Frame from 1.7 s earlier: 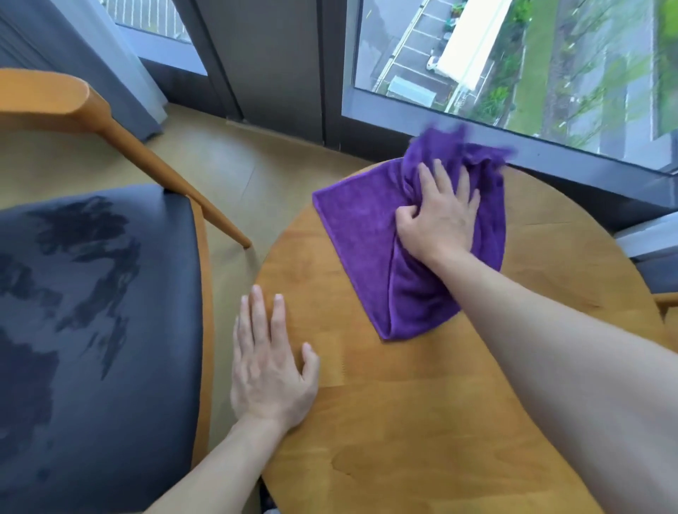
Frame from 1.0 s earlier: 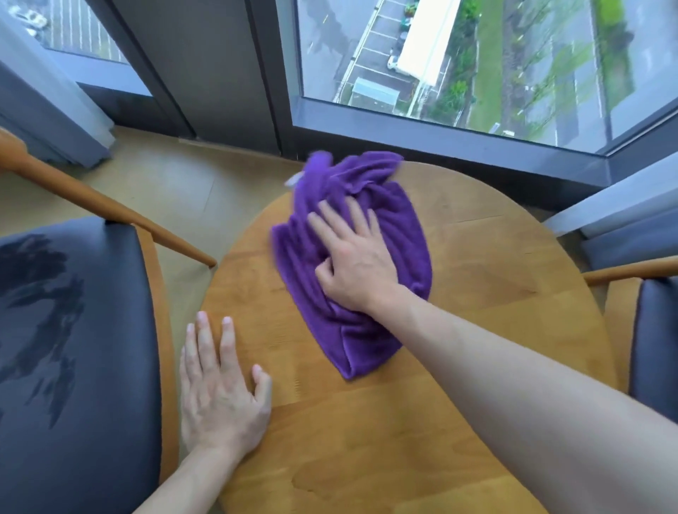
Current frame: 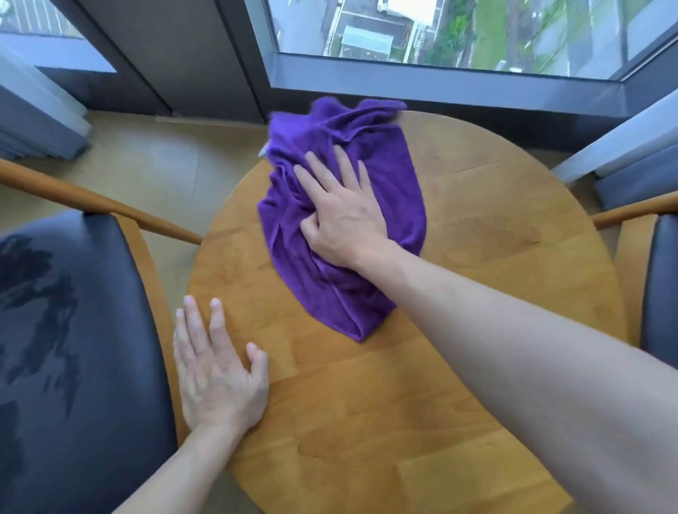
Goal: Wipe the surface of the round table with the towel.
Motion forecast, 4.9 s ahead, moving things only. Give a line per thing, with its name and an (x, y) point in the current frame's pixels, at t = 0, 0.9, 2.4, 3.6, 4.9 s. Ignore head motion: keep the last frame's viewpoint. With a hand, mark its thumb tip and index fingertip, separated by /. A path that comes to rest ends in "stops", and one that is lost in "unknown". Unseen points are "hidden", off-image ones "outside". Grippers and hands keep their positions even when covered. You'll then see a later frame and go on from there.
purple towel: (342, 212) (456, 210) (441, 267) (509, 417) (291, 393)
left hand: (249, 345)/(209, 302) (250, 345)/(209, 306) (385, 289)/(366, 192) (414, 473)/(442, 389) (198, 384)/(233, 331)
right hand: (312, 216)/(303, 166) (454, 196)/(482, 151) (449, 272)/(433, 220) (510, 413)/(548, 367) (231, 375)/(282, 328)

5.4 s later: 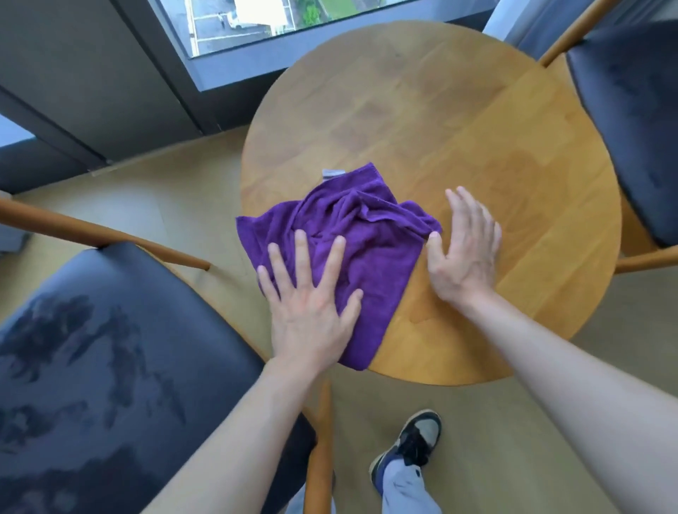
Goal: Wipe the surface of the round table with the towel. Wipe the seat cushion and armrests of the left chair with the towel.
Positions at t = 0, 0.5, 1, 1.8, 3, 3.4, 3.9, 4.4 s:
purple towel: (334, 258) (312, 160) (323, 140) (506, 138) (445, 330) hidden hidden hidden
left hand: (356, 292)/(333, 240) (320, 165)/(307, 123) (331, 149)/(316, 107) (494, 114)/(498, 78) (400, 323)/(428, 316) unknown
right hand: (433, 235)/(451, 196) (435, 245)/(449, 204) (474, 151)/(481, 116) (505, 107)/(536, 83) (449, 265)/(461, 234) outside/(531, 411) unknown

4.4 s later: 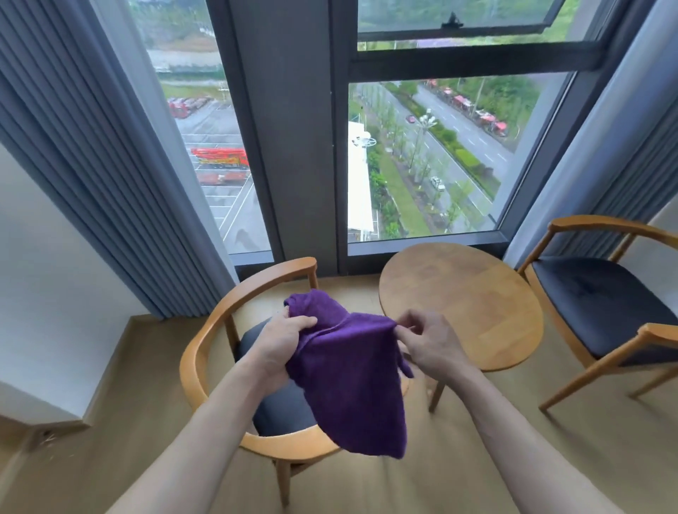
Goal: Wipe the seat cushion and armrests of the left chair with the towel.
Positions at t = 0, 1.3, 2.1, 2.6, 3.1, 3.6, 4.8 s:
purple towel: (351, 371) (229, 397) (219, 389) (247, 317) (265, 294) (296, 289) (303, 343)
left hand: (314, 321)/(320, 310) (243, 356)/(230, 329) (219, 311)/(247, 270) (255, 381)/(252, 345) (200, 268)/(209, 276) (242, 293)/(253, 289) (266, 292)/(280, 279)
right hand: (396, 329)/(395, 337) (249, 341)/(247, 300) (214, 332)/(215, 333) (267, 233)/(249, 242) (322, 244)/(329, 263) (337, 283)/(338, 297) (293, 341)/(310, 323)

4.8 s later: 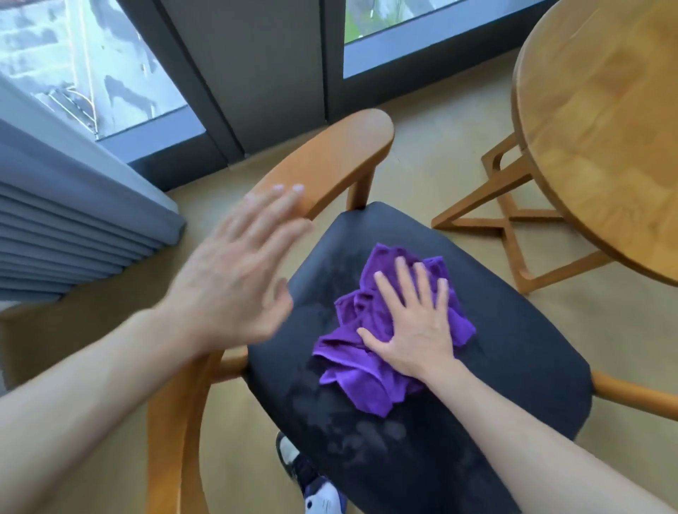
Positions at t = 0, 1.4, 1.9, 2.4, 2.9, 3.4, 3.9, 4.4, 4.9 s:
purple towel: (390, 329) (338, 309) (347, 284) (300, 359) (334, 304) (381, 246) (420, 290) (444, 322) (460, 294)
left hand: (286, 286)/(305, 224) (297, 277)/(327, 213) (294, 273)/(322, 218) (287, 275)/(314, 219) (298, 270)/(319, 209) (295, 273)/(321, 211) (296, 276)/(320, 211) (395, 367)/(396, 275) (378, 381)/(384, 287)
right hand: (366, 329)/(383, 276) (295, 333)/(295, 294) (292, 293)/(296, 261) (263, 400)/(247, 351) (326, 315)/(317, 287) (365, 241)/(372, 214) (404, 273)/(413, 253) (457, 356)/(433, 324) (442, 322)/(442, 283)

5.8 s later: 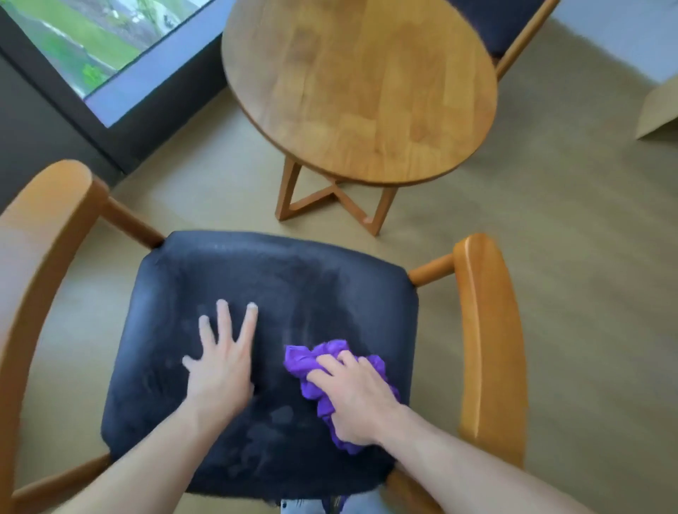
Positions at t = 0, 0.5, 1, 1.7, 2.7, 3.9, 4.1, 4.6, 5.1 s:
purple towel: (337, 390) (363, 386) (368, 359) (341, 431) (293, 454) (263, 462) (304, 393) (287, 374) (257, 381)
left hand: (261, 386)/(251, 301) (301, 405)/(295, 316) (298, 405)/(295, 315) (299, 409)/(295, 318) (230, 433)/(230, 354) (187, 453)/(179, 367) stops
right hand: (337, 407)/(317, 378) (355, 403)/(356, 355) (362, 377)/(371, 340) (343, 436)/(360, 391) (280, 447)/(321, 425) (249, 433)/(253, 409) (302, 347)/(321, 328) (286, 327)/(307, 310) (250, 336)/(272, 310)

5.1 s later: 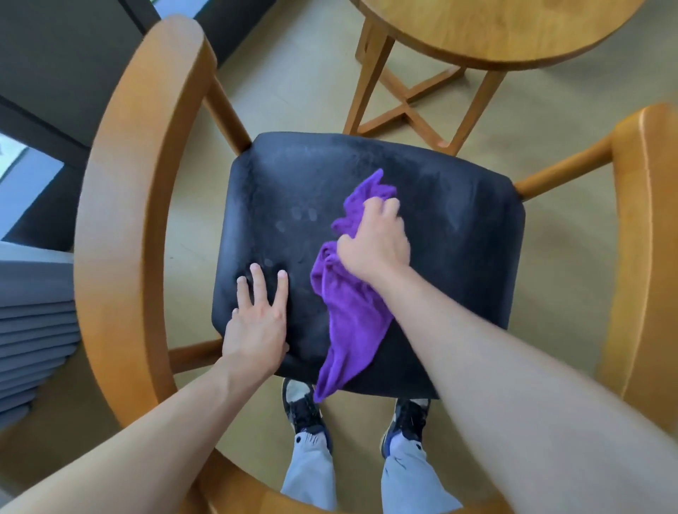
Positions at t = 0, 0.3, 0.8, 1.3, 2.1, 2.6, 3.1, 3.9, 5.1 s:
purple towel: (354, 284) (334, 318) (317, 303) (280, 279) (249, 272) (233, 318) (265, 334) (414, 350) (439, 375)
left hand: (288, 342)/(279, 267) (287, 340)/(278, 265) (284, 334)/(276, 279) (242, 259)/(258, 257) (259, 349)/(257, 324) (270, 389)/(277, 376) (269, 390)/(269, 378) (345, 386)/(328, 379) (365, 504)/(367, 498)
right hand: (347, 238)/(367, 215) (300, 269)/(305, 260) (292, 293)/(280, 290) (272, 250)/(268, 228) (245, 322)/(224, 275) (244, 357)/(214, 327) (293, 390)/(250, 367) (437, 364)/(406, 343) (489, 399)/(454, 398)

